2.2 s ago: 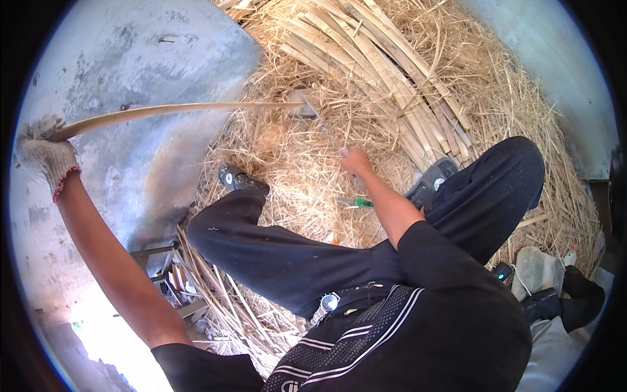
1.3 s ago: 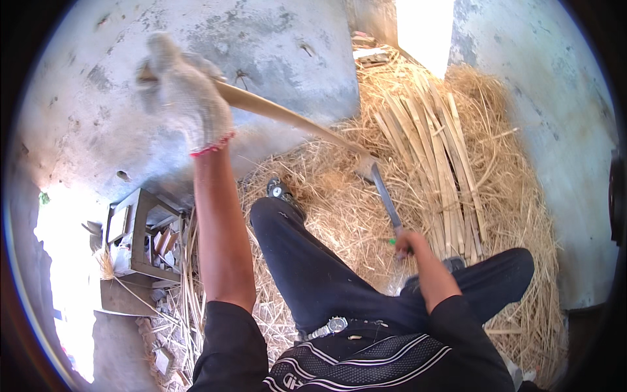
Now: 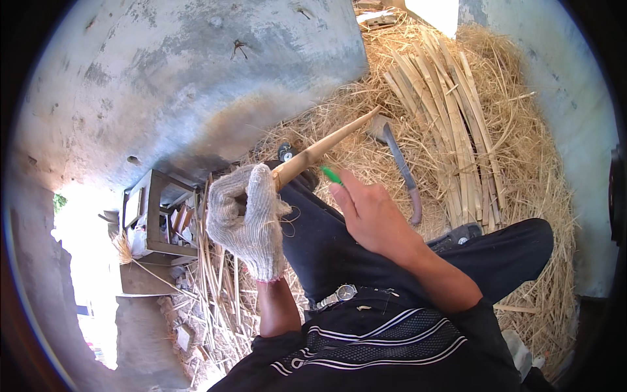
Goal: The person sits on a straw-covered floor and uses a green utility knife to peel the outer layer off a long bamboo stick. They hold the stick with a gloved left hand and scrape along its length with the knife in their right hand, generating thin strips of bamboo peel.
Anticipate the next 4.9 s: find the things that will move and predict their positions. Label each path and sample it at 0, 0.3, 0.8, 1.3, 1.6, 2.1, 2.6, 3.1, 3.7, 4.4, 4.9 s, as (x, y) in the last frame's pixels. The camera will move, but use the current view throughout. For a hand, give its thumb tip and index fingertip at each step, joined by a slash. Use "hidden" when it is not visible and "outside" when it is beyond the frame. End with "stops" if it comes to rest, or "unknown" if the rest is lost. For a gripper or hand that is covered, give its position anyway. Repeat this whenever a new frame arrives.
long bamboo stick: (321, 148) (335, 143) (334, 143) (273, 160) (285, 161) (299, 177) (290, 177) (302, 160) (302, 153) (281, 162) (296, 178)
green utility knife: (330, 174) (355, 158) (338, 165) (330, 175) (322, 177) (309, 207) (298, 213) (331, 173) (301, 185) (304, 178) (299, 207)
left hand: (256, 172)/(252, 173) (274, 165)/(270, 169) (268, 159)/(272, 163) (118, 220)/(151, 212) (209, 174)/(212, 184) (242, 232)/(248, 227) (223, 227)/(239, 213) (258, 172)/(245, 177) (235, 169)/(251, 185) (164, 193)/(191, 217) (231, 190)/(204, 189)
right hand: (333, 191)/(338, 185) (348, 174)/(357, 177) (340, 182)/(348, 178) (342, 199)/(335, 176) (335, 202)/(331, 184) (321, 232)/(324, 214) (317, 237)/(319, 218) (334, 194)/(339, 188) (317, 199)/(327, 196) (316, 198)/(323, 199) (314, 230)/(321, 220)

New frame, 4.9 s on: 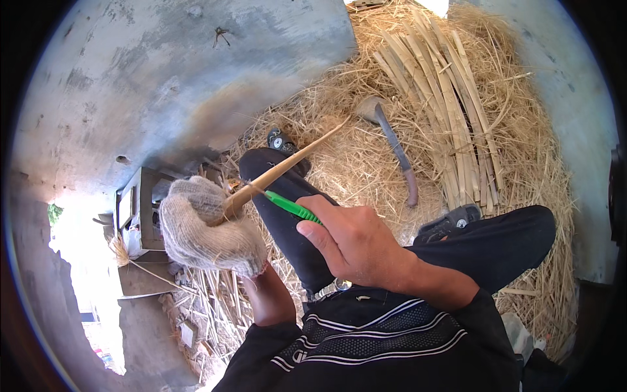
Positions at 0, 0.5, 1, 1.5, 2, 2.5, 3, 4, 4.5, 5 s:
long bamboo stick: (279, 170) (268, 172) (267, 162) (274, 154) (289, 158) (288, 161) (288, 156) (294, 153) (289, 156) (266, 162)
green utility knife: (282, 202) (305, 170) (302, 171) (279, 196) (325, 159) (291, 211) (355, 180) (310, 164) (332, 156) (295, 176)
left hand: (211, 188)/(183, 190) (181, 193)/(190, 189) (195, 180)/(170, 183) (201, 165)/(186, 166) (219, 188)/(217, 184) (218, 190)/(204, 180) (225, 157)/(187, 167) (205, 163)/(170, 170) (194, 171)/(176, 181) (101, 240)/(131, 206)
right hand: (301, 225)/(309, 213) (315, 192)/(326, 190) (305, 195)/(315, 192) (293, 219)/(296, 206) (334, 181)/(345, 181) (309, 235)/(313, 224) (348, 184)/(358, 186) (319, 187)/(332, 188) (329, 173)/(339, 175) (308, 193)/(317, 190)

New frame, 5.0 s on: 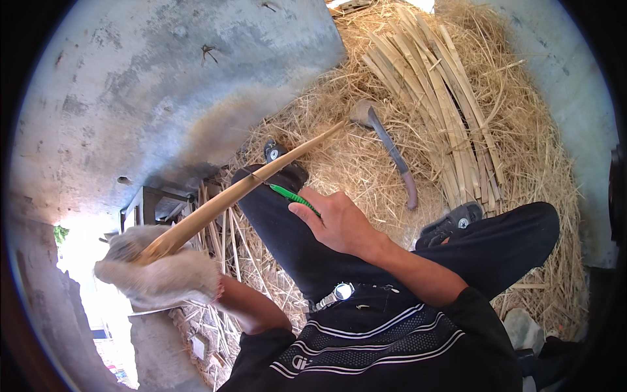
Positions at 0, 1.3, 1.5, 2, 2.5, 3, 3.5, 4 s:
long bamboo stick: (249, 183) (250, 199) (250, 195) (251, 190) (248, 195) (256, 185) (268, 183) (251, 190)
green utility knife: (283, 192) (292, 189) (273, 202) (305, 179) (303, 181) (284, 191) (330, 164) (315, 166)
left hand: (103, 267)/(128, 234) (112, 260)/(158, 230) (110, 261)/(157, 230) (121, 257)/(154, 227) (126, 238)/(157, 243) (124, 231)/(152, 227) (132, 229)/(161, 228) (120, 210)/(148, 215)
right hand: (297, 208)/(307, 204) (305, 216)/(311, 206) (297, 225)/(303, 214) (313, 202)/(322, 196) (311, 202)/(321, 197) (300, 206)/(309, 202) (328, 179)/(336, 180) (331, 184)/(338, 186)

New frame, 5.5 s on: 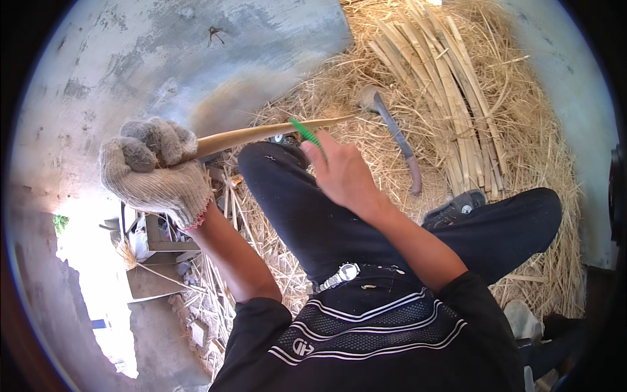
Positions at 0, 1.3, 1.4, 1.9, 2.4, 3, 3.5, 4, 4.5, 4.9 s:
long bamboo stick: (263, 131) (263, 132) (256, 137) (274, 128) (270, 120) (275, 120) (268, 123) (274, 118) (276, 122) (265, 125)
green utility knife: (302, 129) (326, 141) (288, 150) (349, 136) (340, 128) (369, 120) (344, 120) (326, 130) (322, 132) (308, 132)
left hand: (120, 143)/(140, 177) (120, 147)/(135, 179) (119, 152)/(133, 181) (120, 144)/(134, 161) (110, 140)/(126, 142) (110, 150)/(129, 169) (117, 133)/(132, 168) (124, 126)/(134, 159) (125, 124)/(135, 158) (128, 122)/(137, 154)
right hand: (313, 147)/(323, 151) (326, 150)/(336, 153) (306, 159)/(316, 159) (347, 142)/(355, 145) (341, 135)/(346, 141) (361, 135)/(363, 134) (349, 125)/(354, 131) (317, 150)/(325, 153) (322, 141)/(331, 145) (312, 142)/(324, 143)

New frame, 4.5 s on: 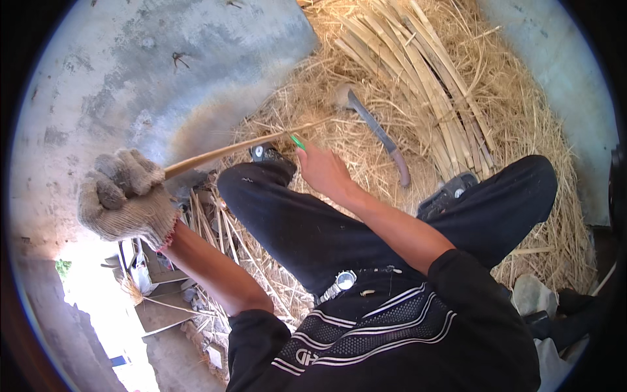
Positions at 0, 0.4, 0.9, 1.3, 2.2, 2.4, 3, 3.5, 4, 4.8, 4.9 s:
long bamboo stick: (240, 146) (231, 150) (227, 152) (207, 178) (231, 179) (235, 179) (233, 179) (235, 175) (229, 182) (235, 169) (231, 169)
green utility knife: (297, 141) (284, 143) (370, 158) (313, 133) (291, 157) (289, 159) (287, 171) (308, 157) (319, 144) (317, 152) (322, 152)
left hand: (95, 178)/(112, 208) (99, 174)/(114, 202) (71, 202)/(88, 228) (43, 263)/(60, 272) unknown
right hand: (299, 151)/(309, 153) (289, 153)/(301, 152) (366, 158)/(369, 161) (318, 144)/(323, 155) (298, 169)/(305, 174) (299, 172)/(306, 176) (298, 182)/(310, 185) (312, 167)/(324, 165) (322, 155)/(331, 154) (322, 160)/(331, 162) (326, 161)/(336, 163)

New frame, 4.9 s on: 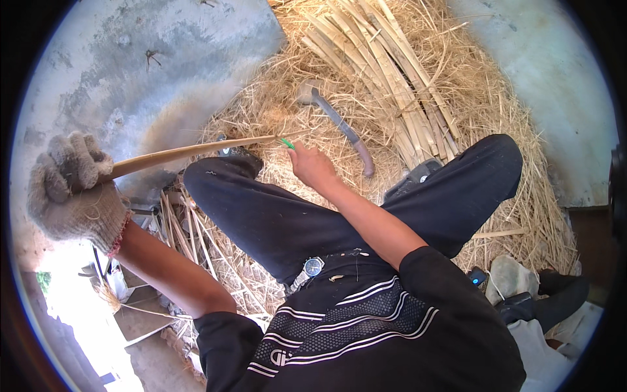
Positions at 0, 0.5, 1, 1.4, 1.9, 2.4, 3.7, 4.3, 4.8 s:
long bamboo stick: (198, 149) (196, 149) (191, 151) (201, 151) (202, 155) (205, 172) (218, 157) (201, 157) (202, 152)
green utility knife: (287, 143) (288, 138) (292, 141) (287, 131) (311, 113) (296, 114) (282, 159) (277, 160) (301, 152)
left hand: (45, 166)/(60, 192) (40, 187)/(63, 176) (47, 181)/(64, 202) (59, 175)/(63, 169) (54, 190)/(68, 221) (64, 213)/(78, 250) (59, 205)/(85, 237) (55, 183)/(70, 216) (52, 174)/(67, 193)
right hand: (291, 152)/(301, 154) (293, 143)/(302, 149) (295, 148)/(305, 150) (313, 126)/(314, 121) (302, 124)/(309, 131) (287, 130)/(290, 134) (285, 174)/(291, 170) (280, 173)/(285, 170) (301, 160)/(307, 162)

